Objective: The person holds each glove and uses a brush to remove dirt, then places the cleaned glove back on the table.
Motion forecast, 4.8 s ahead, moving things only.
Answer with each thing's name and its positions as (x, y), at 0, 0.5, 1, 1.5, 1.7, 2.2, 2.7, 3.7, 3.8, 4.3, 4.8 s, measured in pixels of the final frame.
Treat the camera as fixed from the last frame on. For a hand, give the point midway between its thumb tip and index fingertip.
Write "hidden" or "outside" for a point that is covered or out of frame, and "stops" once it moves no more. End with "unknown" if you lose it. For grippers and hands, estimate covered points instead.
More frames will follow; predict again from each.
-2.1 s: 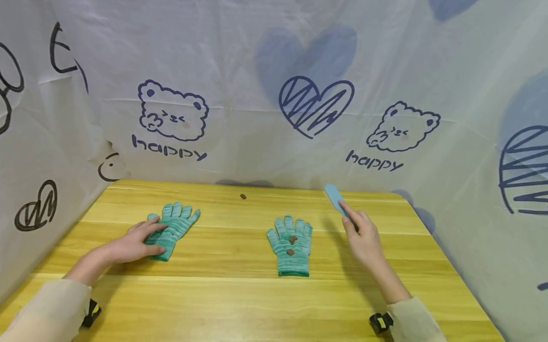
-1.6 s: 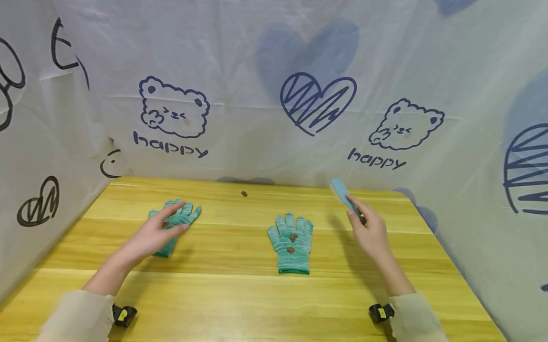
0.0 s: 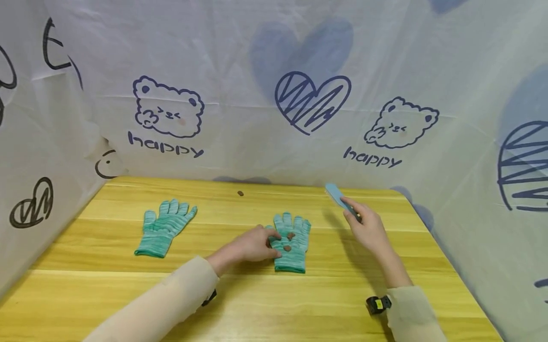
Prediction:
light blue cleaning brush: (342, 201) (340, 202) (340, 203) (340, 203) (340, 202) (340, 202) (340, 200) (303, 192) (299, 192) (283, 201) (283, 203)
green striped knit glove: (289, 243) (286, 244) (284, 244) (280, 243) (279, 242) (274, 240) (271, 235) (266, 206) stops
irregular brown dirt clump: (290, 236) (288, 236) (286, 236) (283, 236) (281, 235) (278, 232) (276, 226) (268, 194) (268, 194) (268, 197) hidden
round brown dirt clump: (287, 248) (281, 247) (279, 246) (275, 245) (274, 244) (270, 242) (267, 237) (264, 211) stops
left hand: (279, 242) (276, 244) (272, 243) (271, 238) (270, 238) (268, 234) (265, 227) (259, 200) stops
right hand: (338, 203) (337, 204) (336, 204) (337, 204) (336, 203) (336, 204) (335, 201) (301, 197) (297, 197) (285, 207) (285, 208)

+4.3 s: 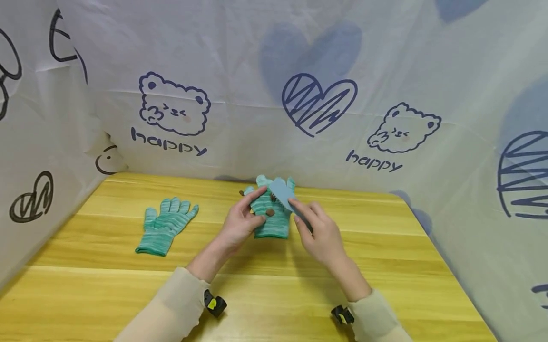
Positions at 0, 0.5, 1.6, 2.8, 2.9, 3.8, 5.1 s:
irregular brown dirt clump: (273, 198) hidden hidden (284, 240) stops

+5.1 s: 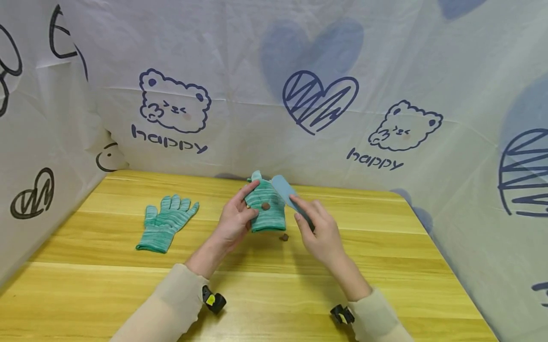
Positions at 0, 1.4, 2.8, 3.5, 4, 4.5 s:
light blue cleaning brush: (290, 199) (286, 202) (279, 210) (293, 199) (277, 210) (275, 214)
round brown dirt clump: (265, 205) (274, 215) hidden (269, 213) hidden hidden
right hand: (291, 204) (290, 207) (281, 214) (293, 205) (279, 215) (277, 217)

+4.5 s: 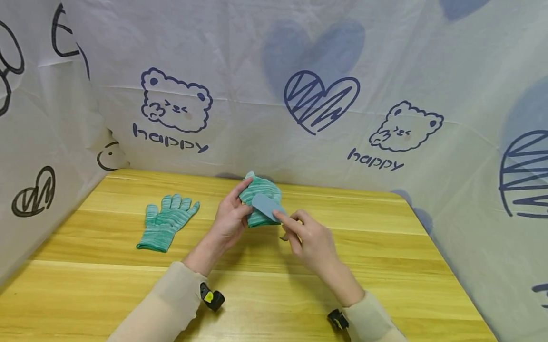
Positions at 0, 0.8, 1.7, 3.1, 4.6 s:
light blue cleaning brush: (276, 214) (297, 198) (274, 213) (291, 201) (285, 202)
left hand: (251, 192) (252, 192) (256, 194) (256, 193) (261, 199)
right hand: (277, 217) (296, 203) (276, 217) (293, 206) (276, 220)

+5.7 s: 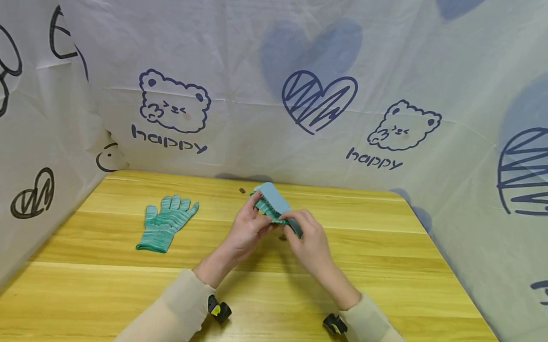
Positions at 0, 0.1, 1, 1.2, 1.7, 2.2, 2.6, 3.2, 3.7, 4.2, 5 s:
light blue cleaning brush: (280, 206) (282, 205) (303, 193) (306, 191) (298, 192) (300, 193) (302, 195) (295, 197) (280, 205) (278, 208) (293, 199)
green striped knit glove: (267, 208) (267, 208) (289, 201) (294, 201) (286, 204) (281, 200) (275, 193) (270, 198) stops
left hand: (265, 200) (264, 200) (267, 196) (273, 202) (276, 203) (272, 200) (264, 194) (258, 192) (259, 195) (260, 196) (256, 193)
right hand: (280, 219) (282, 218) (305, 205) (308, 203) (301, 208) (299, 208) (303, 199) (294, 202) (280, 213) (279, 215) (293, 205)

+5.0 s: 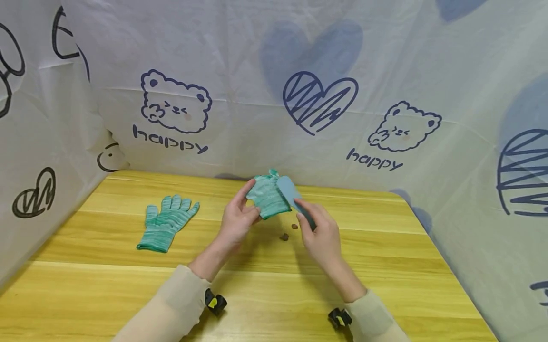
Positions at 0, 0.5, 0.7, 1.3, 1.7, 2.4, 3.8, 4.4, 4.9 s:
light blue cleaning brush: (294, 199) (292, 198) (284, 204) (279, 208) (282, 206) (293, 200) (283, 205) (286, 205) (297, 200)
right hand: (294, 205) (291, 205) (285, 210) (280, 215) (283, 212) (292, 206) (284, 211) (287, 209) (295, 205)

